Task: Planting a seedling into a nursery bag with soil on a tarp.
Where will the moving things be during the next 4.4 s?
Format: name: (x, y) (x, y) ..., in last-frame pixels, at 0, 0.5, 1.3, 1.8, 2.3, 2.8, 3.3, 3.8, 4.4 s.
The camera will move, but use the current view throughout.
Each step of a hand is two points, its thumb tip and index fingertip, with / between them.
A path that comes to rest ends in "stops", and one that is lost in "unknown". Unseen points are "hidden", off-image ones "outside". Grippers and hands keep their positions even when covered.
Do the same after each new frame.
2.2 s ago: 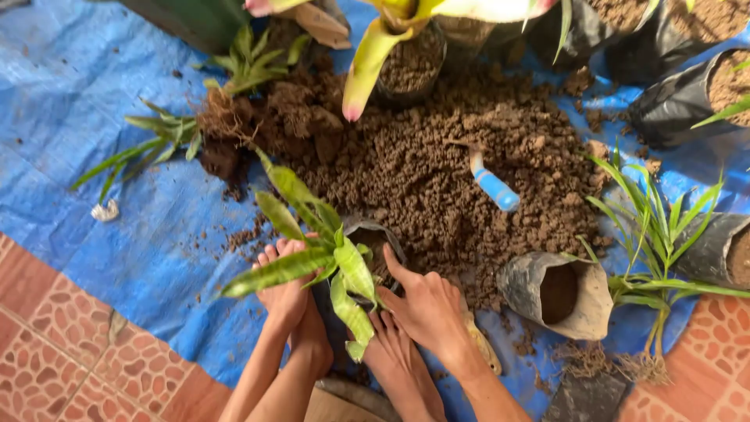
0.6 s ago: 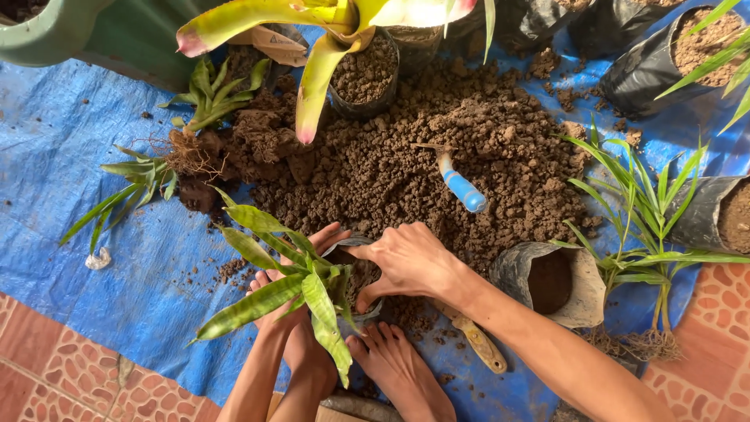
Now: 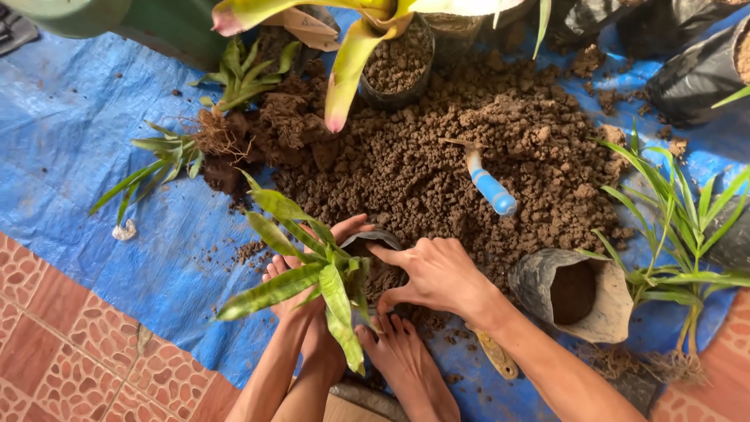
black nursery bag with striped-leaf seedling: (366, 270) (368, 272) (381, 271) (381, 265) (392, 255) (389, 263) (386, 262) (385, 268) (388, 261)
left hand: (344, 247)/(362, 218) (355, 263)/(349, 222) (346, 246)/(309, 255) (353, 249)/(342, 219) (332, 247)/(296, 247) (338, 250)/(315, 239) (326, 247)/(295, 250) (346, 256)/(313, 243) (331, 254)/(298, 257)
right hand: (375, 310)/(373, 248) (374, 307)/(380, 253) (388, 313)/(394, 247) (383, 330)/(389, 258) (356, 333)/(377, 294) (388, 326)/(408, 270) (368, 327)/(392, 282) (380, 322)/(404, 257) (379, 324)/(391, 250)

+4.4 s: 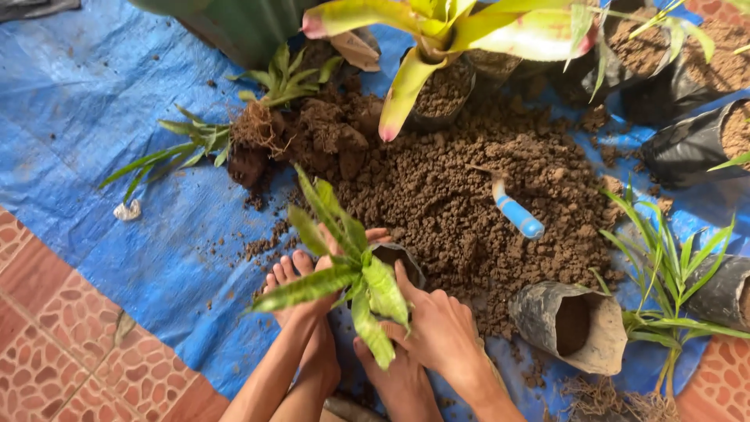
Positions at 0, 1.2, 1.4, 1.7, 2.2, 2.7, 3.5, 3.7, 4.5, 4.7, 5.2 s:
left hand: (333, 261)/(298, 262) (355, 253)/(309, 241) (342, 251)/(304, 238) (338, 257)/(297, 251) (341, 254)/(347, 240) (363, 257)/(330, 241) (347, 262)/(332, 241) (347, 248)/(370, 233) (330, 241)/(367, 234) (349, 251)/(349, 240) (336, 256)/(324, 256)
right hand: (386, 330)/(402, 261) (383, 322)/(412, 267) (386, 327)/(418, 292) (390, 325)/(426, 267) (386, 332)/(402, 262) (389, 336)/(415, 274) (384, 335)/(406, 261) (386, 336)/(420, 274) (369, 350)/(403, 293) (360, 351)/(382, 300) (359, 353)/(387, 327)

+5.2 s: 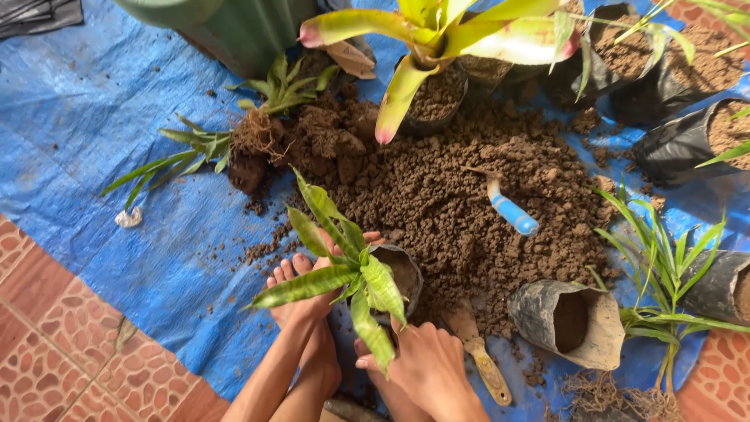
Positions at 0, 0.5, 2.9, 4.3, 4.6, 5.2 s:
black nursery bag with striped-leaf seedling: (386, 277) (382, 281) (378, 285) (370, 272) stops
left hand: (337, 261)/(325, 262) (348, 263)/(323, 231) (367, 223)/(383, 231) (327, 213)/(382, 233) (333, 244)/(362, 246) (332, 238)/(364, 240)
right hand: (361, 356)/(387, 330) (364, 348)/(390, 317) (378, 346)/(414, 297) (366, 343)/(393, 291) (366, 339)/(404, 270) (359, 341)/(396, 267)

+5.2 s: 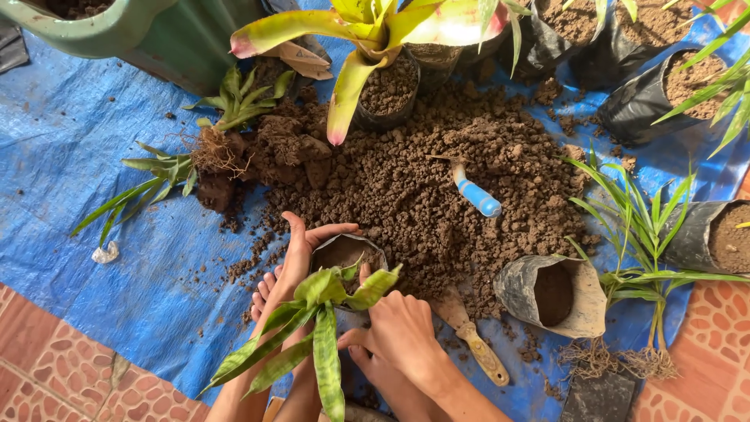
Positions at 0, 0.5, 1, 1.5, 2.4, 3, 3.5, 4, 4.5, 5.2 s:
left hand: (300, 243)/(336, 241) (279, 215)/(355, 231) (277, 223)/(351, 235) (279, 221)/(352, 232) (290, 277)/(312, 280) (272, 220)/(348, 237) (270, 220)/(346, 237) (272, 217)/(346, 232) (266, 220)/(343, 236) (272, 219)/(345, 234)
right hand: (338, 341)/(367, 263) (346, 346)/(359, 261) (341, 349)/(359, 273) (348, 338)/(366, 261) (349, 341)/(354, 308) (344, 327)/(366, 280) (344, 331)/(354, 265) (343, 322)/(354, 249) (341, 330)/(368, 299) (355, 320)/(360, 252)

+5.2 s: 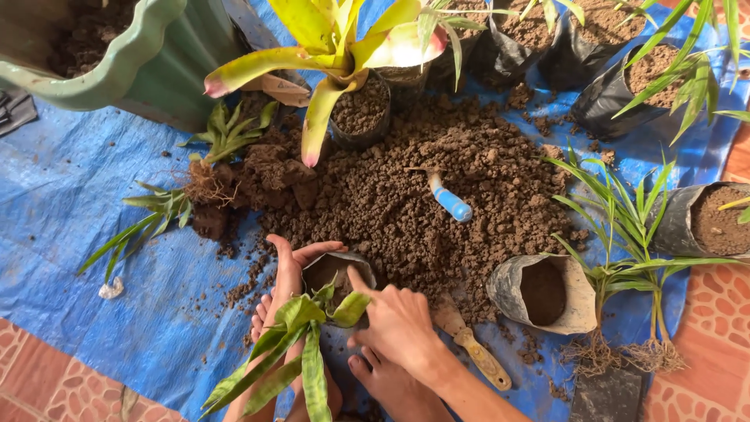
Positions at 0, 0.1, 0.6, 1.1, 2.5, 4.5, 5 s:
black nursery bag with striped-leaf seedling: (336, 286) (334, 276) (336, 282) (335, 283) (335, 285) (350, 294) (350, 294)
left hand: (266, 235)/(340, 244) (265, 234)/(341, 243) (265, 238)/(342, 246) (266, 235)/(342, 247) (265, 240)/(344, 252) (307, 263)/(307, 271) (283, 245)/(305, 270)
right hand: (357, 328)/(357, 261) (356, 333)/(352, 261) (355, 335)/(345, 262) (362, 330)/(367, 277) (382, 340)/(389, 303) unknown

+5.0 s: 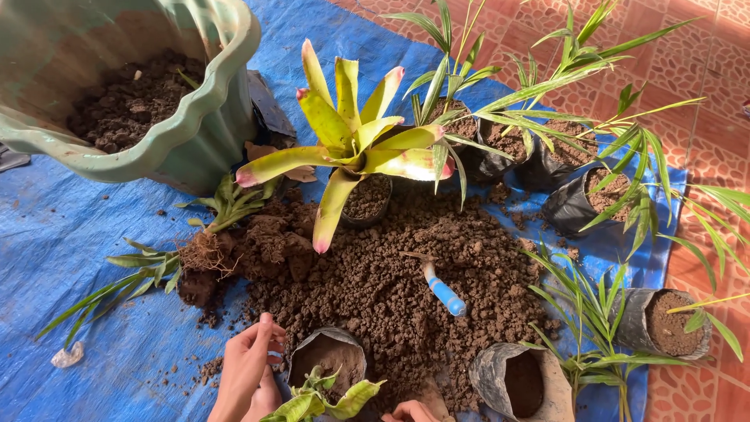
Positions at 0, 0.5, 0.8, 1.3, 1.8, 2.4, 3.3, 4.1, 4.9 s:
left hand: (266, 316)/(286, 342) (281, 327)/(293, 325) (294, 342)/(294, 321) (282, 325)/(289, 325) (265, 324)/(278, 347) (271, 318)/(325, 317) (311, 393)/(313, 343) (335, 402)/(341, 374) (331, 407)/(337, 385)

